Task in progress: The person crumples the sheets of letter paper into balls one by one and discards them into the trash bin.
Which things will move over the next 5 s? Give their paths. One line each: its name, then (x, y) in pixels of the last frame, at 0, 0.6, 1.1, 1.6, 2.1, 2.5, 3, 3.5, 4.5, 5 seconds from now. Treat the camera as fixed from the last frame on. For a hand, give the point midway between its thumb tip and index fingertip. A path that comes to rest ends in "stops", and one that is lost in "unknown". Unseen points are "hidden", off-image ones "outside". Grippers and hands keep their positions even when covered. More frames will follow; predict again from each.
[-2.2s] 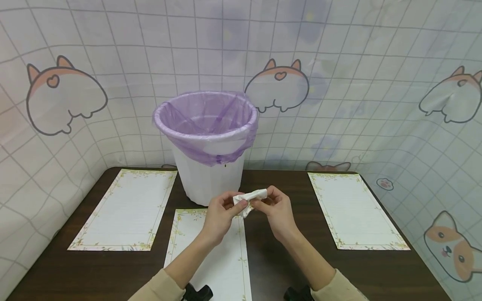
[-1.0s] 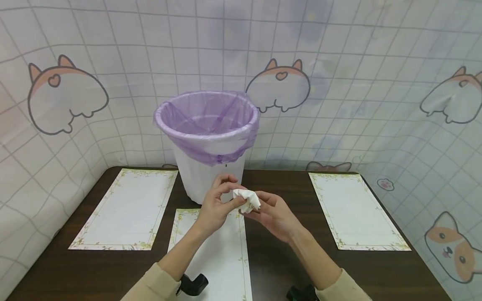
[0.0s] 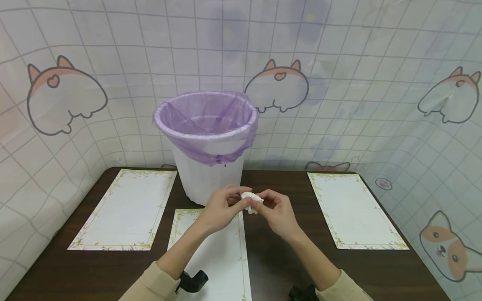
crumpled white letter paper ball: (252, 201) (249, 197) (249, 197) (252, 197) (265, 189) (269, 181) (270, 164) (268, 133) (223, 114) hidden
left hand: (251, 195) (249, 191) (248, 190) (241, 185) (204, 170) (166, 143) (160, 126) (166, 125) stops
right hand: (251, 200) (249, 197) (248, 195) (252, 194) (265, 187) (269, 180) (271, 164) (268, 135) (236, 106) (254, 116)

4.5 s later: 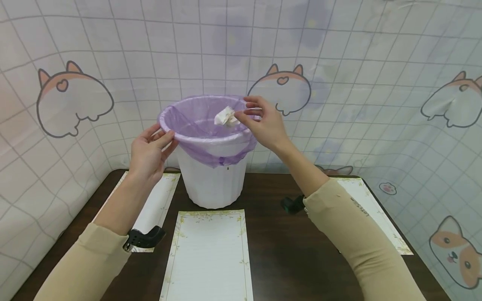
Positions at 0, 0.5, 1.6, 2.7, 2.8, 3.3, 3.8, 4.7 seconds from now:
floral-bordered letter paper: (209, 261) (209, 261) (209, 261) (214, 260) (217, 260) (231, 261) (244, 261) (261, 254)
left hand: (171, 127) (171, 128) (164, 132) (190, 203) (197, 210) (220, 240) (229, 252) (243, 270)
right hand: (239, 110) (257, 120) (233, 214) (233, 244) (235, 244) (248, 245) (260, 245) (277, 238)

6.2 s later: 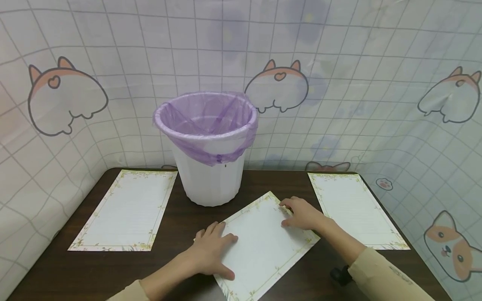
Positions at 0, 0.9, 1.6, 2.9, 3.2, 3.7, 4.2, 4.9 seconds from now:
left hand: (237, 253) (229, 249) (226, 247) (216, 224) (215, 225) (215, 224) (221, 224) (228, 223)
right hand: (278, 213) (277, 206) (282, 216) (291, 212) (292, 208) (297, 212) (290, 218) (275, 223)

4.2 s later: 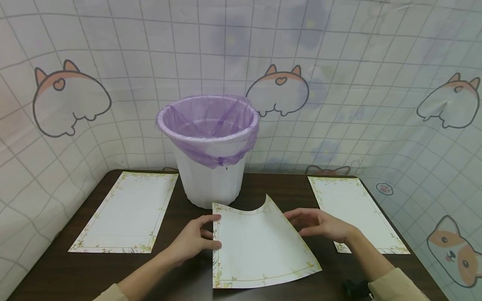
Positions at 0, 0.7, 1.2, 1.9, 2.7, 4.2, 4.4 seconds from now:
floral-bordered letter paper: (260, 245) (258, 244) (257, 243) (258, 244) (265, 245) (263, 235) (263, 233)
left hand: (221, 227) (229, 225) (231, 222) (237, 221) (254, 223) (251, 209) (251, 208)
right hand: (290, 221) (276, 225) (269, 227) (266, 227) (266, 223) (272, 225) (272, 227)

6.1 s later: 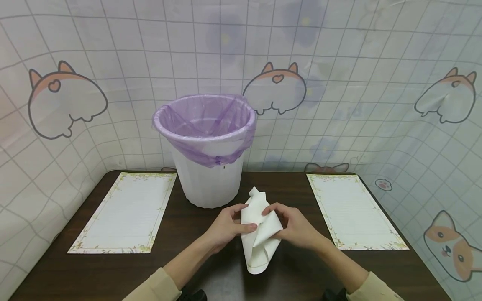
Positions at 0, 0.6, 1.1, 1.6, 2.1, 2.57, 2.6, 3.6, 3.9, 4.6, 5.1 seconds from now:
floral-bordered letter paper: (260, 230) (263, 220) (265, 208) (261, 209) (256, 209) (256, 213) (256, 213) (251, 213) (250, 212) (251, 211) (247, 208)
left hand: (255, 214) (257, 215) (258, 210) (256, 210) (250, 204) (248, 200) (248, 201) (251, 208) (249, 206) (249, 208) (245, 206)
right hand: (263, 222) (266, 218) (269, 211) (269, 215) (265, 215) (262, 209) (262, 210) (256, 214) (255, 212) (258, 211) (261, 210)

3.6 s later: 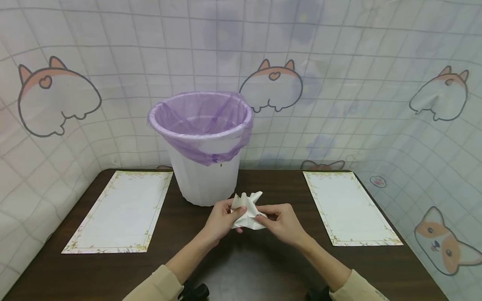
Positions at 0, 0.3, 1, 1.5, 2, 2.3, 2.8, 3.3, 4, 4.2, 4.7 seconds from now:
right hand: (253, 212) (252, 210) (255, 209) (258, 208) (256, 227) (256, 222) (258, 210) stops

